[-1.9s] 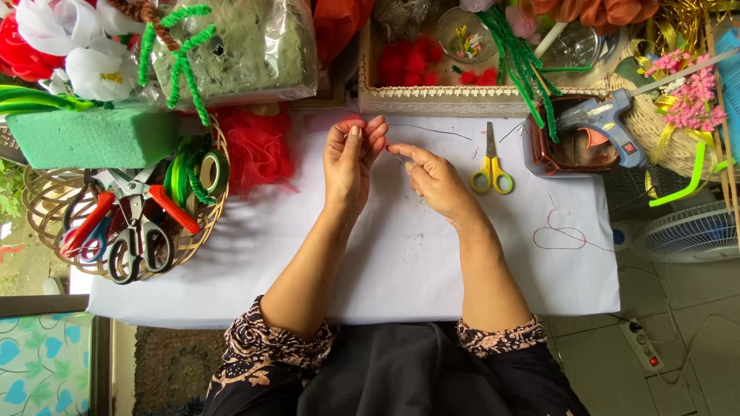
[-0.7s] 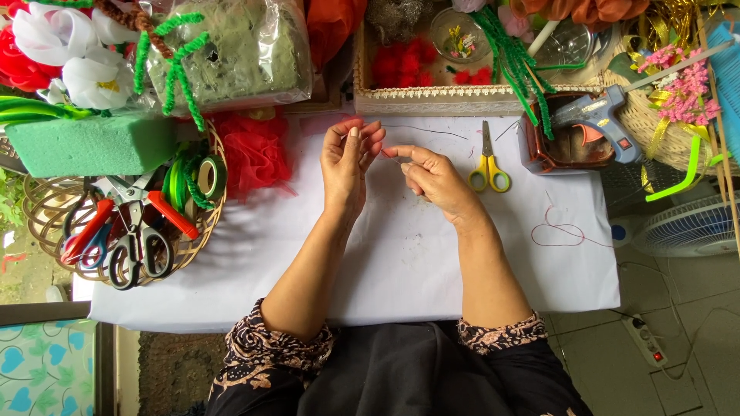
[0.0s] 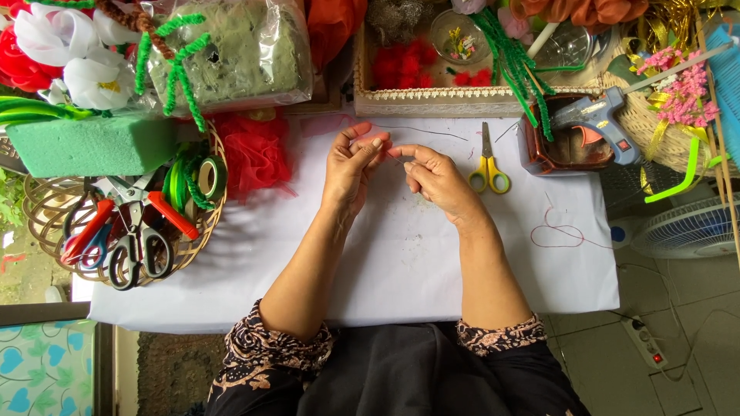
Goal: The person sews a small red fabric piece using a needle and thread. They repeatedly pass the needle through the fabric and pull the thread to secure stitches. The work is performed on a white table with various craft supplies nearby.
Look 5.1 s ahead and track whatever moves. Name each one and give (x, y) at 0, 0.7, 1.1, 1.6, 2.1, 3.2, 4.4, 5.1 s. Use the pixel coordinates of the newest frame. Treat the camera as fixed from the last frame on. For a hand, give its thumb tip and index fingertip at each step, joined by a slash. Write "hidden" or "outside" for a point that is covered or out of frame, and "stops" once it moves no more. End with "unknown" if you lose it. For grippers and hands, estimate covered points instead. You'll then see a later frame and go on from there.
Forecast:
left hand: (378, 140)/(366, 127) (377, 140)/(365, 126) (379, 140)/(367, 126) (377, 141)/(367, 127) (387, 143)/(377, 126) (385, 142)/(372, 129) (379, 138)/(366, 125) (394, 146)/(383, 136)

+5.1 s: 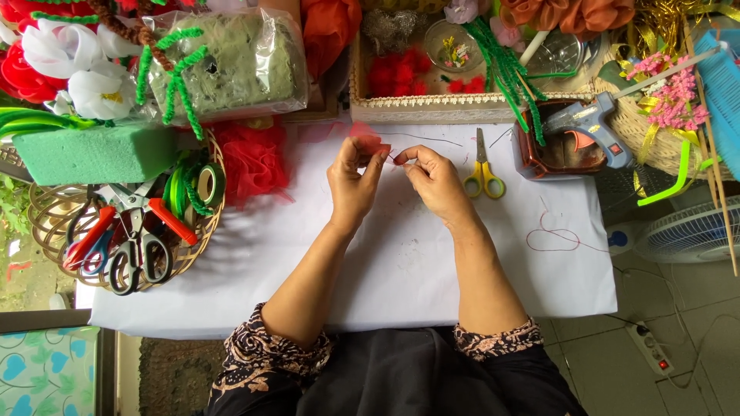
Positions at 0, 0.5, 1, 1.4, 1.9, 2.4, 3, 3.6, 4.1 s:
sheer red fabric strip: (367, 140) (368, 138) (362, 142) (365, 145) (362, 142) (367, 141) (381, 145) (376, 148) (355, 135)
left hand: (388, 151)/(377, 143) (392, 153)/(380, 143) (377, 144)/(367, 134) (380, 148)/(372, 138) (373, 143)/(365, 134) (388, 150)/(382, 144) (390, 152)/(383, 148) (381, 148)/(377, 144) (372, 143)/(366, 135)
right hand: (407, 171)/(396, 162) (400, 167)/(387, 149) (399, 169)/(382, 157) (397, 172)/(384, 161) (405, 171)/(393, 161) (407, 170)/(395, 161) (405, 170)/(395, 163) (403, 171)/(391, 164) (395, 167)/(383, 155)

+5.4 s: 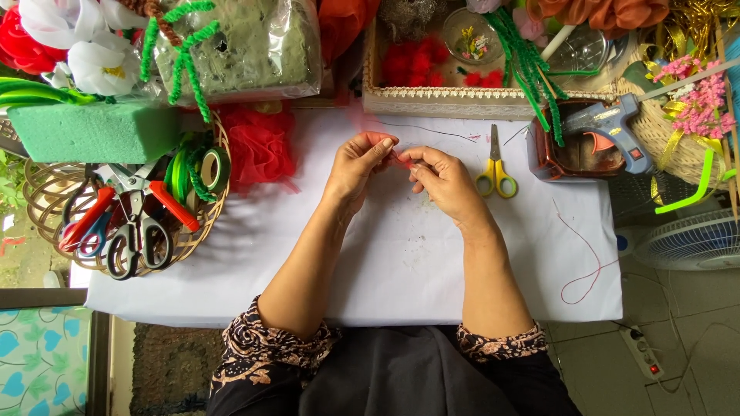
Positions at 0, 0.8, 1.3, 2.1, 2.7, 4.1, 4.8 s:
left hand: (391, 140)/(393, 139) (390, 140)/(393, 139) (396, 140)/(396, 140) (395, 138)/(395, 134) (409, 150)/(407, 146) (399, 139)/(399, 138) (393, 137)/(394, 135)

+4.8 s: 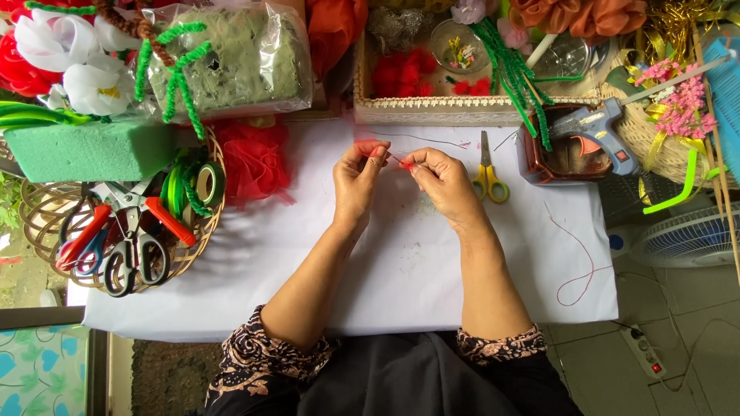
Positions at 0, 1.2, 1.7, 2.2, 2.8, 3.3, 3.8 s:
sheer red fabric strip: (369, 146) (391, 157) (371, 145) (374, 147) (369, 144) (368, 144) (377, 150)
sewing needle with thread: (395, 158) (411, 166) (393, 164) stops
left hand: (385, 146)/(386, 144) (407, 165)/(406, 164) (385, 145)/(387, 141) (387, 147)/(389, 146) (381, 145)/(384, 144) (382, 145)/(384, 145) (392, 151)/(393, 150)

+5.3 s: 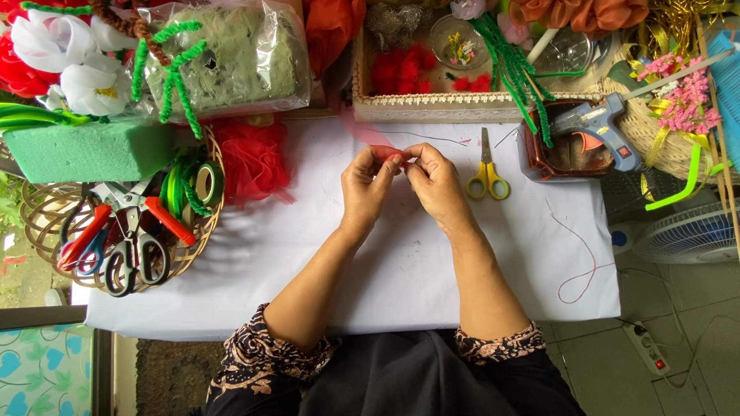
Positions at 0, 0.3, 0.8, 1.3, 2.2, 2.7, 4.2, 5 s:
left hand: (403, 155)/(400, 157) (392, 147)/(389, 146) (386, 145)/(384, 144) (383, 145)/(381, 144) (391, 148)/(388, 144) (391, 149)/(390, 146) (399, 156)/(399, 152) (385, 146)/(385, 143)

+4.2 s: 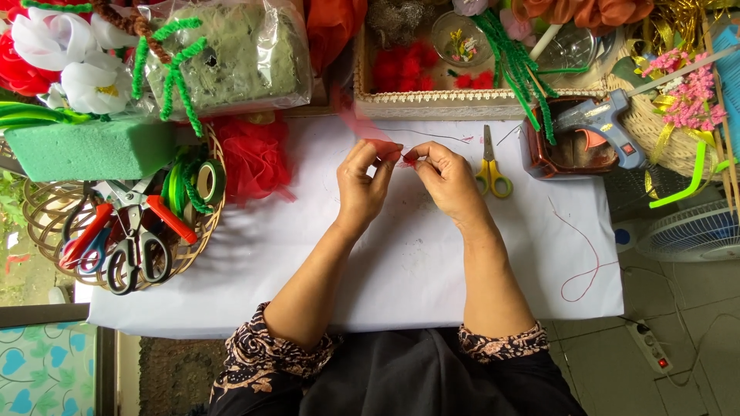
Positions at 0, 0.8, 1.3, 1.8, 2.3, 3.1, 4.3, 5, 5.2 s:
left hand: (401, 153)/(401, 149) (387, 142)/(387, 140) (393, 145)/(393, 142) (387, 142)/(385, 139) (400, 152)/(396, 150) (385, 141)/(384, 140) (387, 141)/(387, 140) (399, 149)/(397, 150) (389, 144)/(387, 145)

